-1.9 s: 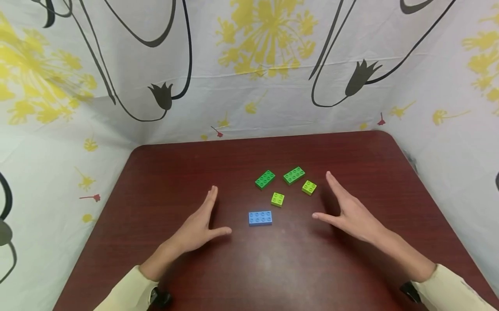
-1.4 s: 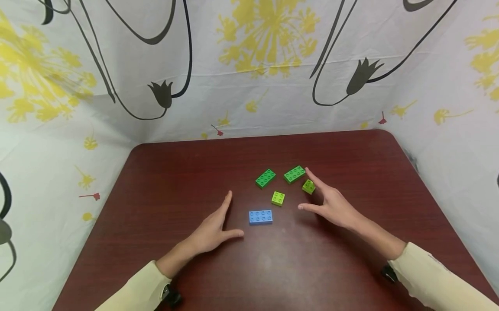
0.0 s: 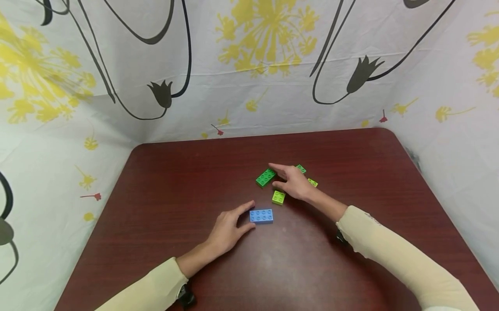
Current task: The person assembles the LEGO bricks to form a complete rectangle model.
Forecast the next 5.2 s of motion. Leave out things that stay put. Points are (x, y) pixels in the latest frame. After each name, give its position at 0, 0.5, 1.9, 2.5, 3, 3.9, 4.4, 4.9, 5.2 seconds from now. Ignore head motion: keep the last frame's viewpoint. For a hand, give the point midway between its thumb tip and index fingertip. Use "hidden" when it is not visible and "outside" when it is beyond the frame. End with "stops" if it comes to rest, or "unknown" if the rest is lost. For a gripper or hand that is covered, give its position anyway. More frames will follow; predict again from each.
dark green 2x4 brick: (266, 177) (266, 177) (267, 178) (279, 192) (284, 206) (284, 211) stops
right hand: (275, 174) (273, 173) (277, 177) (290, 192) (294, 205) (294, 211) stops

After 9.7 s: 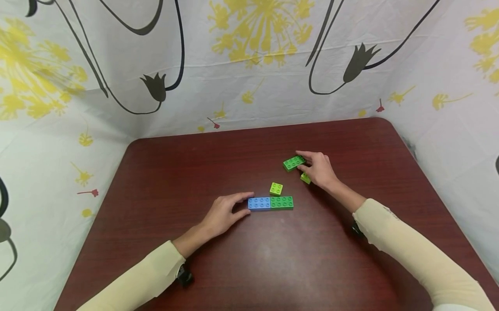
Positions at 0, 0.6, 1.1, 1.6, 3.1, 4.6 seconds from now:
light green 2x4 brick: (294, 162) (291, 163) (289, 161) (283, 168) (270, 200) (270, 200)
left hand: (257, 202) (256, 203) (257, 202) (257, 202) (257, 202) (267, 199)
right hand: (302, 159) (300, 160) (299, 160) (294, 167) (280, 200) (280, 201)

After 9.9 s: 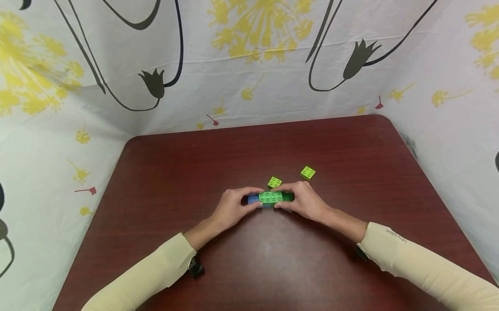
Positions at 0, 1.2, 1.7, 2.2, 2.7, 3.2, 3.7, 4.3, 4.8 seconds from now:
lime green 2x2 brick: (274, 182) (274, 182) (274, 182) (274, 182) (274, 182) (275, 183) (268, 181) (259, 184) (251, 189)
left hand: (268, 198) (265, 185) (269, 179) (275, 180) (277, 180) (277, 181) (271, 179) (261, 184) (254, 188)

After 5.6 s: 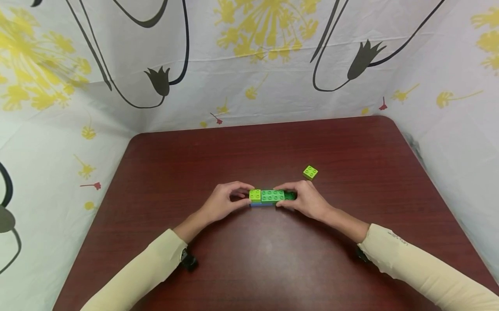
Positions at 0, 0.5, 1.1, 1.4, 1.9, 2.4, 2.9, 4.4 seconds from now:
left hand: (258, 196) (258, 196) (258, 198) (258, 197) (258, 198) (258, 197) (258, 198) (269, 196)
right hand: (279, 197) (279, 197) (279, 197) (279, 197) (279, 197) (279, 197) (279, 197) (291, 185)

